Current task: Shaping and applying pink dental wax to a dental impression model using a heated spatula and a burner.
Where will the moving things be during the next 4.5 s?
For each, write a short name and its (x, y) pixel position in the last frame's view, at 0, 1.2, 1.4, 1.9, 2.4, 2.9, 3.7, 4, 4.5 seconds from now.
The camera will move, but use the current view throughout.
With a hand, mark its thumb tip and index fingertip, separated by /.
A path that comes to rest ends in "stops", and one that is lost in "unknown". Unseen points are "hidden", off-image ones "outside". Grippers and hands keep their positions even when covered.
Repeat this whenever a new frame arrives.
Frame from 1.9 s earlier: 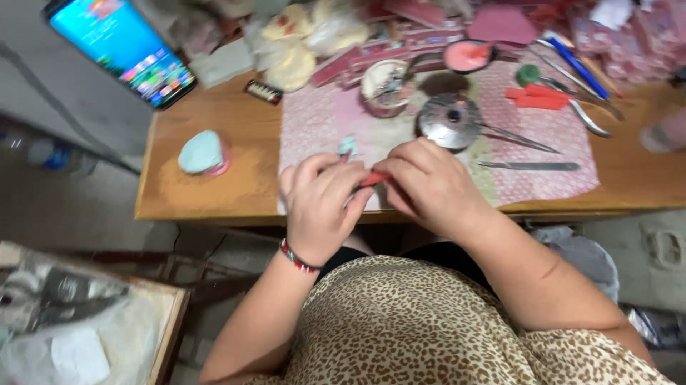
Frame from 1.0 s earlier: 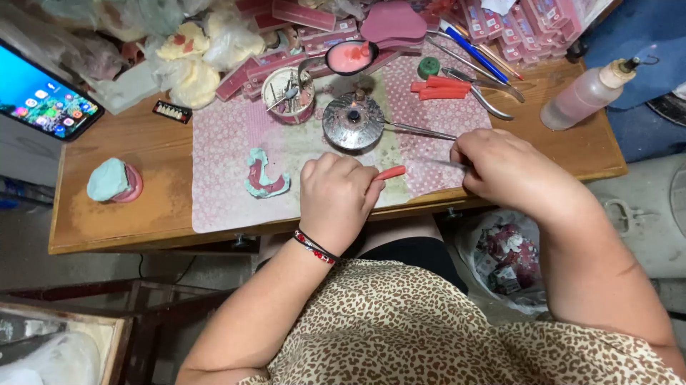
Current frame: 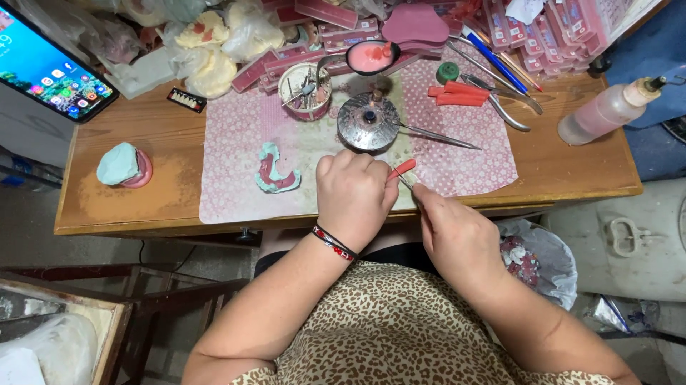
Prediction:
metal scalpel: (412, 187) (459, 160) stops
long pink wax piece: (400, 169) (372, 202) (356, 200) (342, 202) (351, 196) (354, 203) (355, 211) (349, 197) (376, 108)
left hand: (391, 173)/(382, 177) (377, 206)/(374, 199) (363, 203)/(361, 189) (353, 202)/(346, 194) (351, 204)/(350, 186) (355, 213)/(354, 193) (361, 216)/(357, 203) (354, 207)/(344, 183) (256, 197)/(207, 189)
right hand: (428, 209)/(417, 194) (392, 196)/(381, 191) (371, 198)/(366, 196) (355, 197)/(354, 205) (362, 196)/(362, 200) (360, 212)/(362, 196) (362, 213)/(363, 203) (361, 191)/(361, 183) (380, 114)/(389, 96)

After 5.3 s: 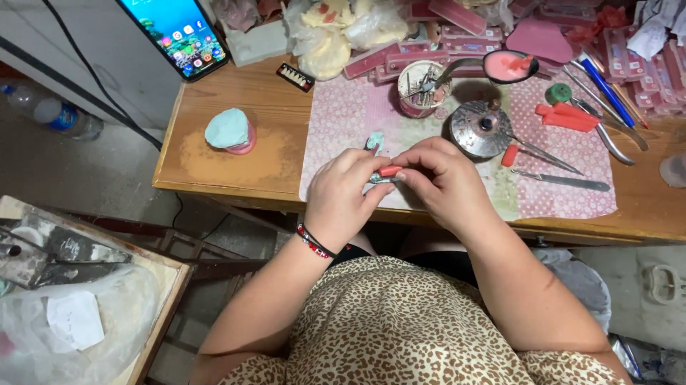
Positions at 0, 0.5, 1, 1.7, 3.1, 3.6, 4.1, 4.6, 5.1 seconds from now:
horseshoe-shaped blue dental model: (377, 171) (374, 161) (377, 169) (377, 166) (379, 168) (368, 165) (364, 162) (368, 158) (364, 151)
long pink wax piece: (390, 171) (391, 171) (391, 171) (392, 170) (391, 170) (377, 148) (364, 141) stops
short pink wax piece: (509, 155) (509, 155) (509, 155) (509, 155) (509, 155) (509, 155) (509, 155) (461, 181) (372, 164)
left hand: (390, 187)/(387, 161) (392, 177)/(387, 165) (394, 182)/(385, 167) (389, 173)/(388, 168) (394, 184)/(386, 165) (361, 185)/(355, 139) (362, 189)/(345, 165) (357, 187)/(341, 158) (371, 172)/(372, 160)
right hand: (396, 173)/(395, 164) (396, 174)/(396, 162) (396, 172)/(397, 168) (395, 171)/(397, 168) (400, 166)/(393, 157) (424, 175)/(422, 123) (533, 170)/(538, 162) (464, 186)/(470, 176) (376, 170)/(374, 156)

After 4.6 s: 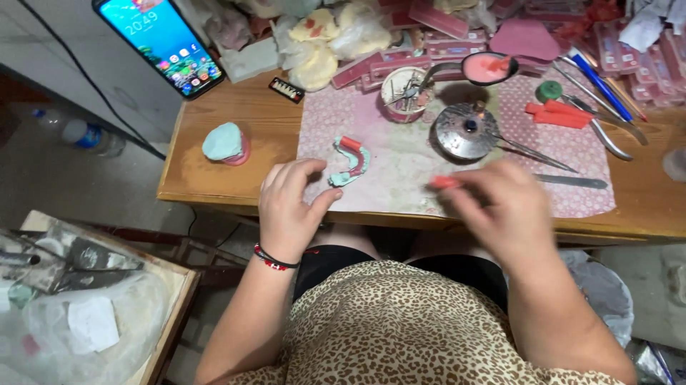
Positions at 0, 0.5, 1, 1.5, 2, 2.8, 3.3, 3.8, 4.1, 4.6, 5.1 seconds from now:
metal scalpel: (564, 181) (564, 181) (564, 181) (572, 193) (512, 203) (480, 196) (488, 205) (580, 192) stops
short pink wax piece: (444, 183) (356, 170) (386, 180) (455, 189) (453, 181) (452, 181) (441, 183) (496, 216) (529, 185) (582, 135) (582, 135)
tiny pink wax piece: hidden hidden hidden hidden hidden hidden (501, 166) (501, 166) (501, 166) (496, 168) (440, 203)
left hand: (342, 192)/(325, 165) (354, 177)/(354, 165) (383, 188)/(386, 174) (452, 194)/(454, 184) (451, 190)/(444, 186) (451, 191)/(442, 188) (446, 187)/(441, 185) (497, 213)/(505, 208) (486, 207)/(486, 208) (446, 210)/(446, 215) (439, 215)/(441, 196)
right hand: (448, 187)/(453, 178) (362, 175)/(358, 162) (407, 181)/(403, 166) (572, 197)/(556, 185) (498, 222)/(494, 199) (484, 224)/(475, 209) (496, 215)/(495, 205) (501, 223)/(506, 203) (568, 148)/(573, 139) (493, 169)/(505, 164) (447, 213)/(454, 195)

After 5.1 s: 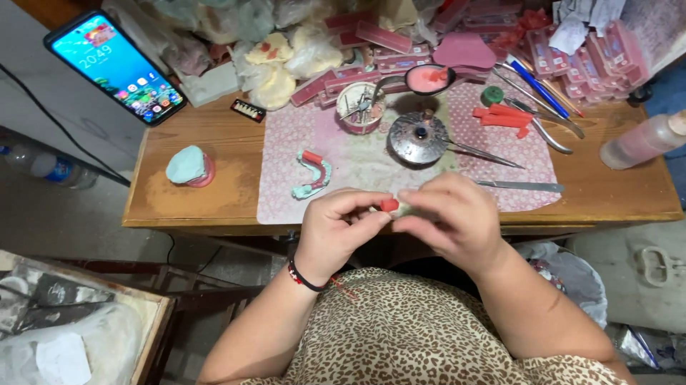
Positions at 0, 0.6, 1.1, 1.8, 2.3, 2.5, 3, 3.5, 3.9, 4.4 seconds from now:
tiny pink wax piece: (389, 204) (360, 213) (373, 222) (372, 208) (379, 209) (382, 210) (391, 211) (429, 124) (328, 178) (310, 182)
left hand: (391, 215)/(391, 197) (366, 217)/(366, 202) (372, 219)/(373, 207) (372, 210)/(372, 200) (379, 223)/(378, 214) (386, 228)/(385, 219) (381, 239)/(379, 208) (314, 205)/(290, 176) (311, 197)/(302, 181) (310, 196)/(301, 182)
right hand: (397, 213)/(401, 195) (364, 215)/(362, 200) (369, 221)/(366, 213) (370, 211)/(371, 199) (372, 221)/(373, 214) (377, 225)/(377, 219) (395, 202)/(399, 195) (428, 128)/(436, 117) (332, 178)/(332, 171) (317, 180)/(320, 178)

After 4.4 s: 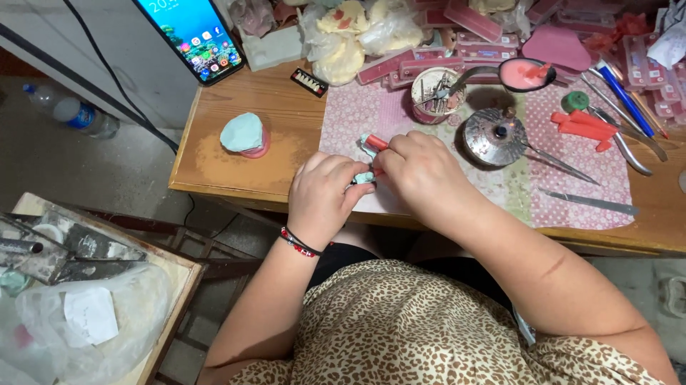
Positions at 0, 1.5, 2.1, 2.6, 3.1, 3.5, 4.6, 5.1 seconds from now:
horseshoe-shaped blue dental model: (369, 164) (369, 165) (369, 164) (374, 165) (412, 187) (448, 171) (449, 137) (435, 136)
plastic alcohol torch bottle: (683, 183) (683, 183) (683, 183) (683, 183) (683, 183) (683, 183) (507, 192) (477, 183)
long pink wax piece: (376, 142) (377, 144) (377, 143) (402, 154) (435, 168) (477, 160) (468, 132) (451, 131)
tiny pink wax piece: (376, 170) (379, 173) (378, 174) (380, 173) (398, 194) (426, 170) (420, 128) (407, 124)
left hand: (372, 185)/(365, 169) (370, 187)/(365, 170) (371, 187)/(365, 170) (370, 186)/(365, 169) (388, 199)/(378, 149) (451, 200)/(420, 130) (440, 160)/(414, 108) (422, 155)/(407, 111)
right hand: (382, 169)/(386, 167) (374, 180)/(384, 169) (373, 181)/(379, 171) (374, 186)/(379, 147) (417, 219)/(431, 133) (437, 203)/(473, 134) (496, 219)/(548, 169) (471, 206)/(507, 164)

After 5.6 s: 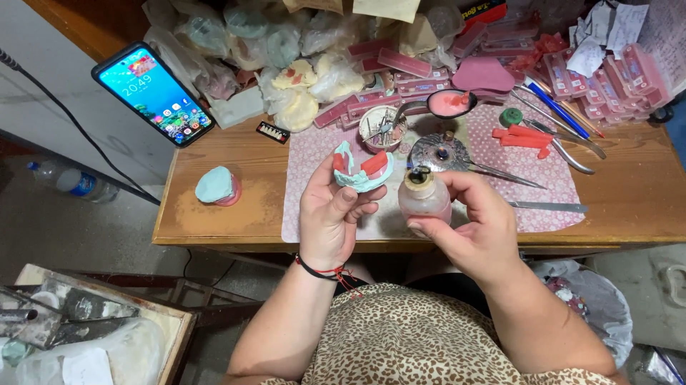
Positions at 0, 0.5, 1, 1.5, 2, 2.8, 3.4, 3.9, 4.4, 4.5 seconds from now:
horseshoe-shaped blue dental model: (361, 170) (359, 170) (345, 166) (342, 165) (340, 168) (329, 174) (193, 215) (91, 282) (101, 278) (101, 274)
round blue dental model with pink wax rim: (218, 186) (218, 186) (218, 186) (218, 186) (218, 186) (218, 186) (218, 186) (207, 186) (249, 166) (302, 151)
plastic alcohol torch bottle: (424, 199) (419, 195) (382, 210) (382, 209) (389, 207) (594, 169) hidden hidden hidden hidden
long pink wax piece: (374, 164) (372, 164) (359, 147) (350, 147) (347, 150) (348, 162) (218, 194) (114, 254) (126, 253) (126, 249)
tiny pink wax piece: (340, 163) (337, 163) (352, 173) (350, 169) (348, 170) (331, 175) (187, 216) (84, 286) (97, 282) (95, 279)
left hand: (353, 187)/(345, 150) (351, 188)/(341, 151) (364, 185)/(312, 159) (358, 183)/(308, 166) (360, 183)/(308, 169) (355, 191)/(301, 168) (218, 226)/(167, 209) (126, 284)/(48, 281) (137, 282)/(57, 274) (137, 281)/(59, 273)
right hand: (411, 220)/(433, 183) (407, 214)/(427, 177) (370, 236)/(392, 188) (371, 230)/(390, 195) (377, 224)/(396, 192) (570, 187)/(619, 159) unknown

